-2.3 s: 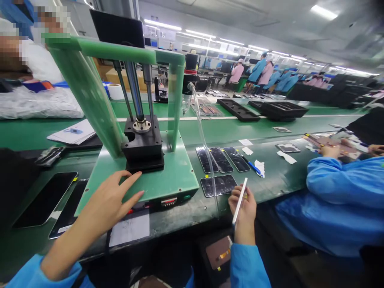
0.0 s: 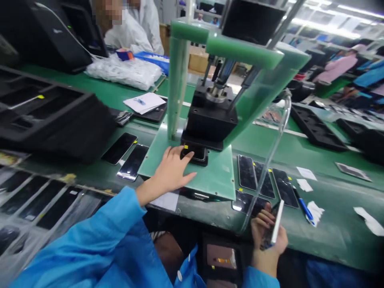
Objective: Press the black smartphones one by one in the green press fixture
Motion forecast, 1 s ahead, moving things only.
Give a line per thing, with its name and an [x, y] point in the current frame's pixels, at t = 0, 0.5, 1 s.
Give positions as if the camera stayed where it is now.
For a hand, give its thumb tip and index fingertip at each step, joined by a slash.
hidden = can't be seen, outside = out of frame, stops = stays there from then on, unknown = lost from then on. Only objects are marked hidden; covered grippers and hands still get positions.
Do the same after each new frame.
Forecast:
black smartphone with yellow sticker: [194, 152] [178, 154] [117, 192]
black smartphone with yellow sticker: [273, 225] [255, 250] [198, 140]
left hand: [192, 171]/[192, 154] [170, 166]/[177, 160] [97, 208]/[104, 199]
right hand: [274, 227]/[268, 205] [252, 229]/[250, 208] [198, 138]/[203, 140]

